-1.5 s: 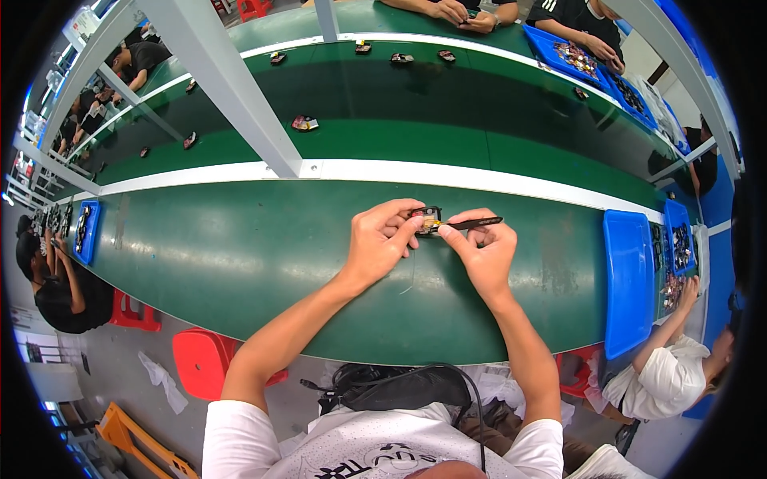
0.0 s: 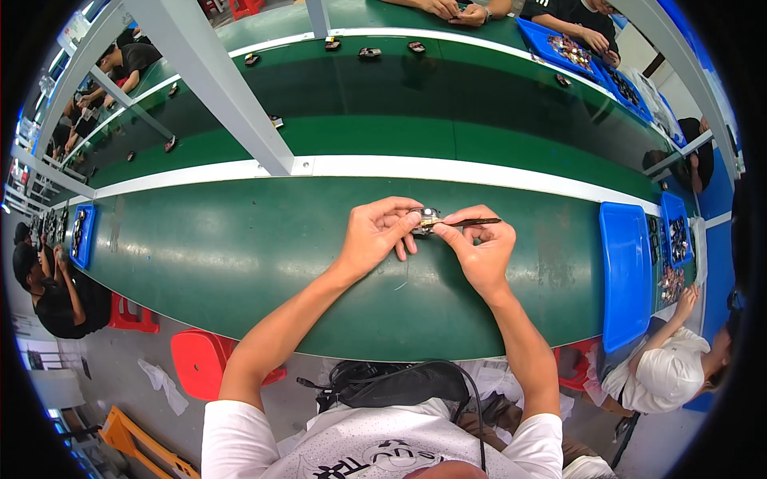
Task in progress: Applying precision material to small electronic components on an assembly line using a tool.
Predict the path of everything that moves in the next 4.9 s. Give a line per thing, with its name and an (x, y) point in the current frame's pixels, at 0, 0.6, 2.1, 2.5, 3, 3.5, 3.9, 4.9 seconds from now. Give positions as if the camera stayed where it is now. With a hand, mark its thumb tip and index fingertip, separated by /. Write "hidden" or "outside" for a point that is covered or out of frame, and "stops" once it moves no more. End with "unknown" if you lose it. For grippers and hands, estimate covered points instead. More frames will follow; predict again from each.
small black electronic component: (425, 220) (424, 219) (422, 221) (420, 221) (412, 217) (406, 206) (408, 207) (359, 109)
black tweezers: (470, 223) (467, 226) (458, 233) (453, 240) (434, 237) (426, 234) (423, 235) (439, 219)
left hand: (416, 216)/(420, 208) (414, 218)/(419, 205) (413, 216)/(418, 205) (415, 223)/(415, 210) (400, 214)/(400, 205) (394, 206)/(393, 199) (393, 207)/(394, 199) (353, 107)/(345, 102)
right hand: (440, 226)/(446, 222) (437, 227)/(444, 223) (432, 233)/(439, 230) (430, 235)/(433, 236) (421, 233)/(421, 232) (415, 232)/(420, 231) (413, 235)/(418, 230) (426, 219)/(436, 216)

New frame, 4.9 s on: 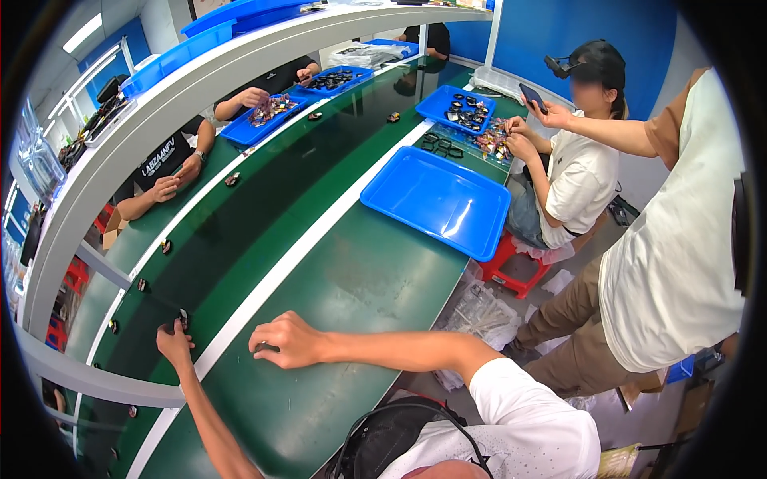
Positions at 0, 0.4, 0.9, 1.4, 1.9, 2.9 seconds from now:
small black electronic component: (182, 320) (172, 325) (132, 344) stops
left hand: (179, 321)/(174, 322) (172, 308)/(174, 284) unknown

